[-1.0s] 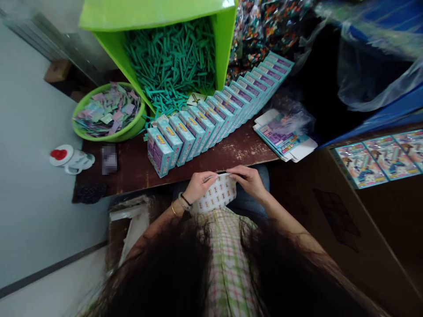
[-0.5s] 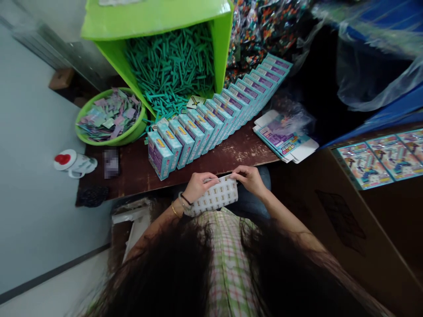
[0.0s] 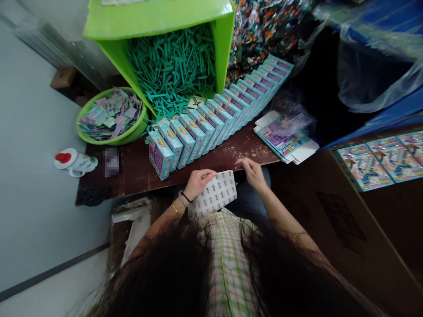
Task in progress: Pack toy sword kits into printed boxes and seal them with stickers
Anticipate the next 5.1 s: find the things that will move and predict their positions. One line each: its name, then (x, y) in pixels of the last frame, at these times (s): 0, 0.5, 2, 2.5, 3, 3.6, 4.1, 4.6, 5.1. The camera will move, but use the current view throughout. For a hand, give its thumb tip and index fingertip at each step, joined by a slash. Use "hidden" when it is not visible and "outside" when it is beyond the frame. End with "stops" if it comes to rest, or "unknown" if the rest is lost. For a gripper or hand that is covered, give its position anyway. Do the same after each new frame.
white sticker sheet: (217, 193) (213, 191) (214, 191) (216, 190) (214, 192) (208, 192) (205, 186) (205, 186) (211, 187)
left hand: (217, 173)/(217, 176) (217, 173)/(220, 174) (217, 172)/(218, 176) (216, 168)/(216, 174) (217, 168)/(216, 174) (206, 169)/(205, 175) (204, 166)/(202, 173) (204, 165)/(203, 173) (211, 166)/(212, 164)
right hand: (238, 161)/(233, 167) (227, 171)/(228, 172) (228, 166)/(229, 169) (229, 161)/(225, 164) (226, 167)/(219, 158) (242, 104)/(252, 83) (233, 99)/(232, 75) (240, 89)/(243, 92) (215, 161)/(215, 160)

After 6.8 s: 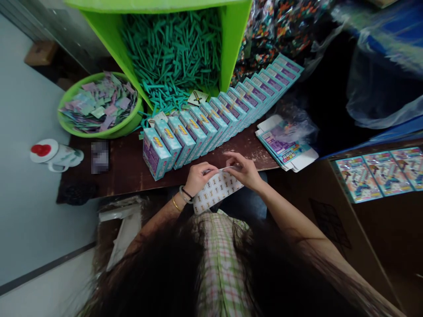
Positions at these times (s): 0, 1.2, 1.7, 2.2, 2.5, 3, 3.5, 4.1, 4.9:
white sticker sheet: (217, 189) (221, 193) (218, 188) (221, 186) (226, 172) (221, 182) (225, 181) (230, 178) (226, 174)
left hand: (218, 170)/(218, 172) (215, 168)/(212, 175) (214, 166)/(213, 172) (216, 164)/(216, 169) (221, 163)/(221, 163) (224, 165)/(222, 167) (226, 166)/(225, 167) (224, 165)/(222, 168) (226, 160)/(218, 164)
right hand: (224, 169)/(222, 155) (259, 81)/(272, 56) (268, 75)/(269, 79) (255, 92)/(258, 82) (228, 163)/(228, 164) (234, 184)/(229, 175) (236, 173)/(231, 165) (237, 161)/(235, 149) (237, 169)/(234, 157)

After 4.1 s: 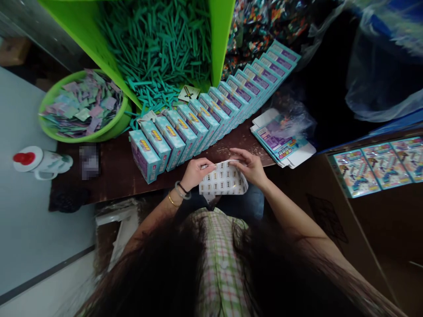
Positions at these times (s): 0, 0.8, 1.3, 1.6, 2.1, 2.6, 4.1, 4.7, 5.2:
white sticker sheet: (223, 180) (218, 177) (213, 177) (221, 185) (229, 169) (225, 165) (221, 168) (225, 186) (227, 186)
left hand: (217, 166)/(214, 169) (217, 162)/(210, 166) (219, 164)/(212, 168) (216, 161)/(210, 165) (217, 168)/(212, 169) (213, 164)/(208, 167) (219, 160)/(218, 158) (218, 164)/(216, 168) (220, 163)/(219, 166)
right hand: (230, 162)/(227, 149) (229, 171)/(225, 159) (223, 163)/(216, 147) (227, 170)/(220, 158) (271, 72)/(304, 31) unknown

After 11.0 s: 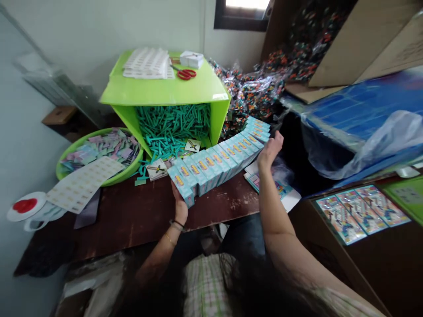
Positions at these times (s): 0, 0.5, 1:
row of teal printed boxes: (221, 162) (235, 164) (238, 165)
left hand: (177, 189)/(172, 182) (210, 209)/(188, 198) (218, 208)/(193, 198)

